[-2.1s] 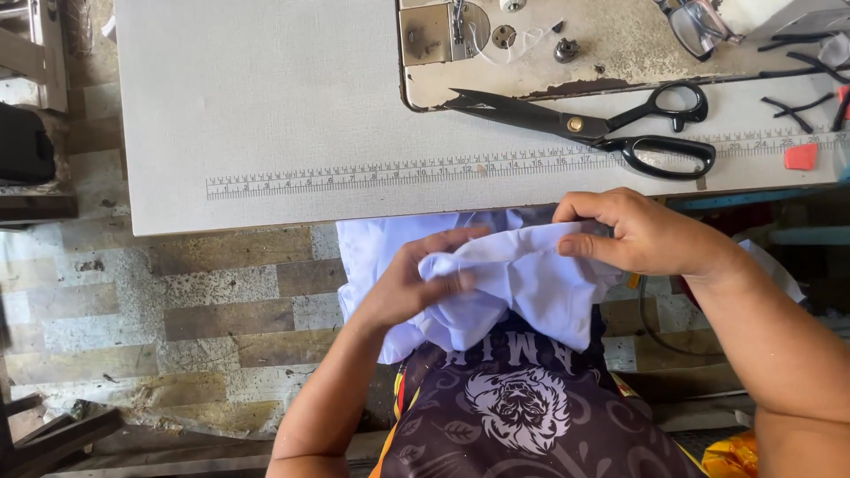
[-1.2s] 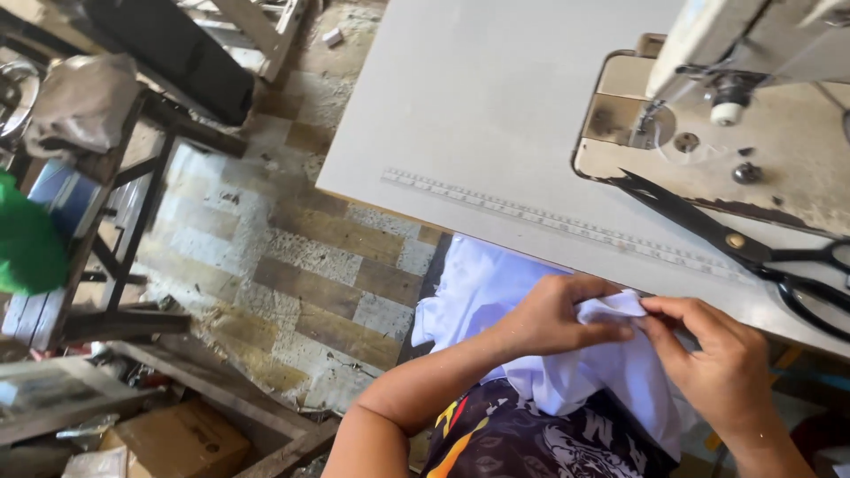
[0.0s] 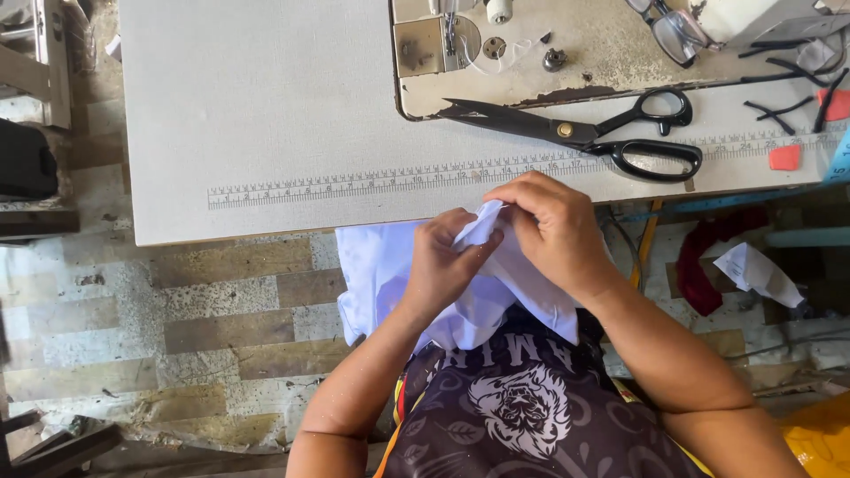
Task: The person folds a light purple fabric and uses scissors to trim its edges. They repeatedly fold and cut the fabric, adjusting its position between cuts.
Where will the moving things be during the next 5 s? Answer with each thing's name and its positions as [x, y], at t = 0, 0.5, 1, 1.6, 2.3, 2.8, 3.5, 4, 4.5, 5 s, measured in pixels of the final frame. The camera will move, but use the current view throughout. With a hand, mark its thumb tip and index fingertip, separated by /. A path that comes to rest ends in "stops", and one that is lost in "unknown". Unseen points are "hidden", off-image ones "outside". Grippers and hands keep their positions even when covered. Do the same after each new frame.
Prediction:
left hand: [502, 235]/[487, 241] [483, 276]/[474, 272] [474, 252]/[473, 229] [458, 279]/[460, 287] [469, 303]/[464, 307] [453, 270]/[449, 276] [456, 270]/[455, 276] [450, 252]/[460, 262] [458, 250]/[446, 199] [494, 281]/[463, 192]
right hand: [503, 198]/[484, 198] [497, 236]/[469, 232] [515, 266]/[510, 246] [505, 284]/[500, 286] [494, 273]/[491, 279] [510, 293]/[517, 265] [470, 257]/[474, 257] [489, 273]/[495, 255] [529, 242]/[529, 233] [514, 225]/[511, 228]

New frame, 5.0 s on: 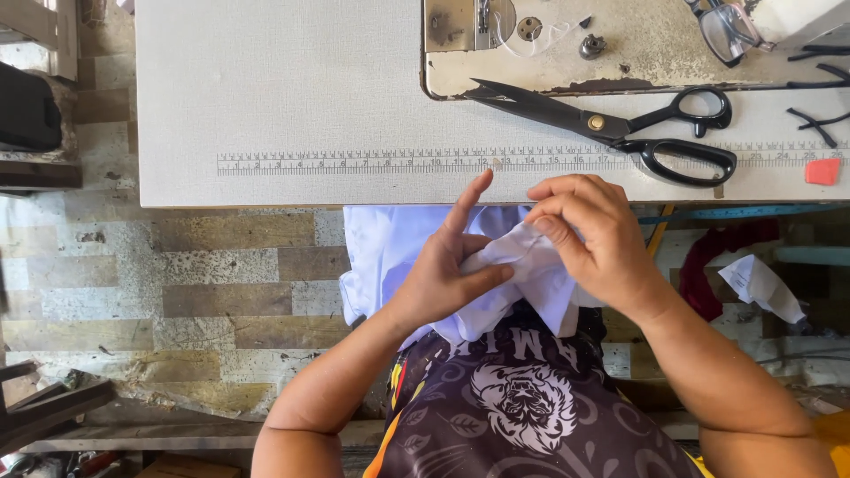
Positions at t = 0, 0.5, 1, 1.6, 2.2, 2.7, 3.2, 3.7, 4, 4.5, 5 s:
light purple fabric: [485, 272] [475, 279] [460, 294] [451, 295] [489, 287] [464, 287] [474, 285] [473, 290] [456, 287] [465, 274] [479, 273]
black tailor's scissors: [604, 125] [604, 125] [604, 125] [604, 125] [604, 125] [604, 125] [604, 125] [608, 136] [653, 170] [590, 270] [601, 269]
left hand: [507, 274]/[483, 179] [485, 246]/[478, 179] [493, 258]/[486, 176] [466, 256]/[480, 179] [510, 270]/[516, 253] [533, 244]/[529, 248] [525, 264]/[518, 261] [503, 242]/[498, 241] [493, 228]/[486, 233] [506, 255]/[493, 258] [513, 267]/[495, 268]
right hand: [535, 219]/[532, 221] [516, 246]/[522, 251] [517, 276]/[526, 272] [575, 212]/[575, 210] [635, 239]/[624, 218] [537, 257]/[539, 227] [550, 231]/[552, 233] [552, 133]/[540, 111] [635, 174]/[630, 147] [564, 277]/[568, 259] [566, 281]/[567, 257]

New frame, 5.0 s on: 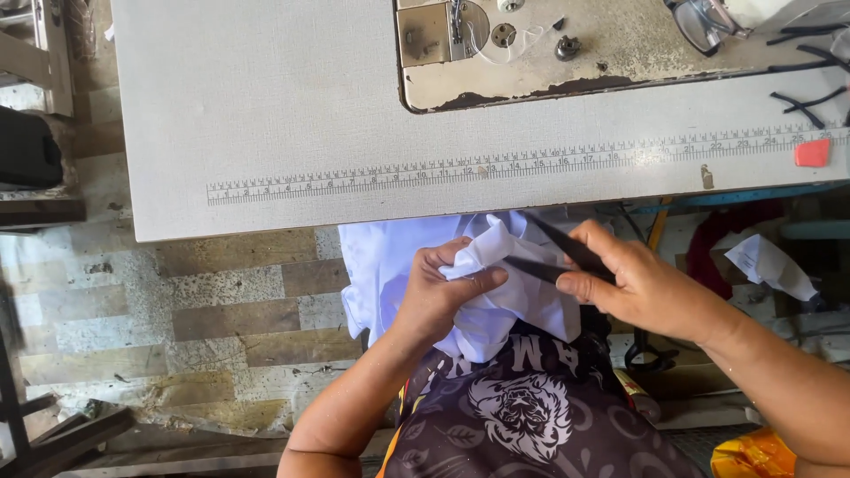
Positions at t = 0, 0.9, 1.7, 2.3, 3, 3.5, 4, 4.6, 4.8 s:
light purple fabric: [471, 285] [477, 287] [471, 286] [468, 288] [476, 300] [460, 296] [454, 306] [442, 314] [450, 308]
black tailor's scissors: [594, 272] [585, 278] [636, 200] [568, 116] stops
left hand: [505, 277]/[487, 280] [493, 287]/[497, 274] [466, 283]/[470, 270] [476, 282]/[492, 269] [531, 263]/[510, 273] [502, 241]/[483, 272] [503, 255]/[494, 272] [507, 295]/[485, 278] [489, 262]/[505, 242]
right hand: [560, 286]/[560, 262] [554, 292]/[552, 273] [589, 209]/[575, 185] [519, 246]/[485, 221] [565, 260]/[558, 250] [498, 281]/[506, 266] [504, 271]/[511, 247] [505, 256]/[505, 254] [505, 251]/[503, 238]

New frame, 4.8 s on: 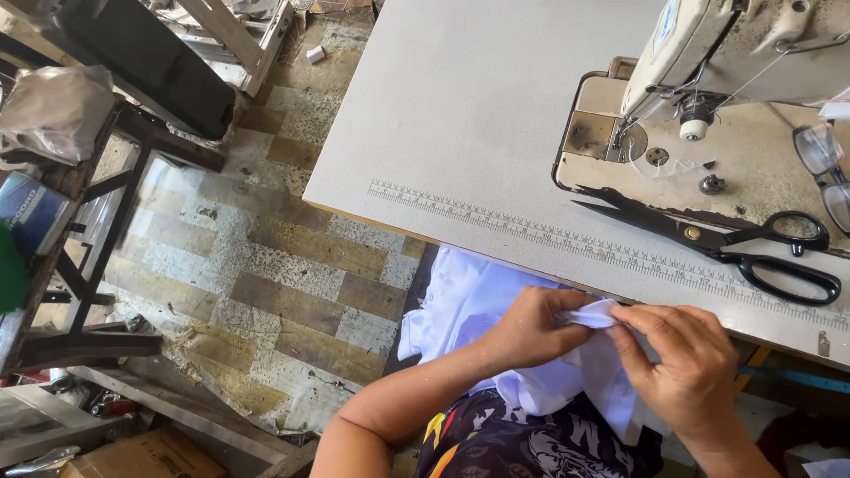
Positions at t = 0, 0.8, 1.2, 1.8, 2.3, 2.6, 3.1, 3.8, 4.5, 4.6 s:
light purple fabric: [538, 352] [532, 340] [549, 339] [566, 345] [542, 336] [547, 339] [545, 344] [573, 343] [538, 335] [536, 330]
black tailor's scissors: [700, 236] [700, 236] [700, 236] [700, 236] [700, 236] [700, 236] [700, 236] [700, 236] [706, 243] [737, 249]
left hand: [588, 328]/[608, 317] [606, 368]/[609, 340] [592, 325]/[590, 310] [599, 335]/[594, 308] [613, 329]/[592, 333] [588, 324]/[566, 334] [609, 351]/[584, 359] [620, 325]/[605, 323] [569, 308]/[559, 309] [571, 303]/[566, 303]
right hand: [613, 321]/[616, 309] [629, 286]/[626, 289] [653, 311]/[627, 267] [617, 308]/[623, 295] [622, 302]/[626, 288] [620, 311]/[609, 293] [619, 305]/[604, 301] [672, 299]/[660, 292] [656, 232]/[643, 211] [695, 239]/[677, 221]

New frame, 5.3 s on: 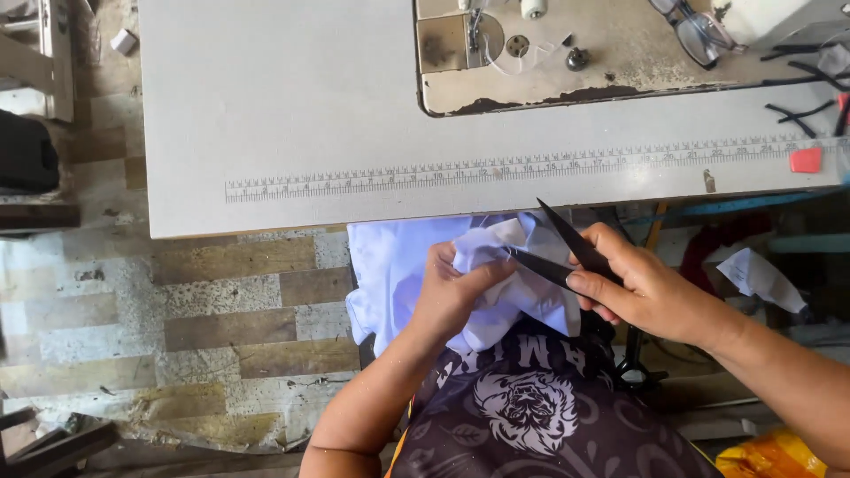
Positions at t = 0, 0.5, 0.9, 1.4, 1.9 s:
black tailor's scissors: [602, 281] [593, 281] [609, 273] [584, 276] [581, 283]
left hand: [512, 264]/[501, 272] [519, 265]/[498, 276] [512, 285]/[509, 282] [498, 271]/[491, 269] [490, 298]/[483, 293]
right hand: [573, 281]/[574, 270] [573, 278]/[563, 273] [584, 274]/[563, 262] [555, 276]/[543, 273] [556, 256]/[535, 245]

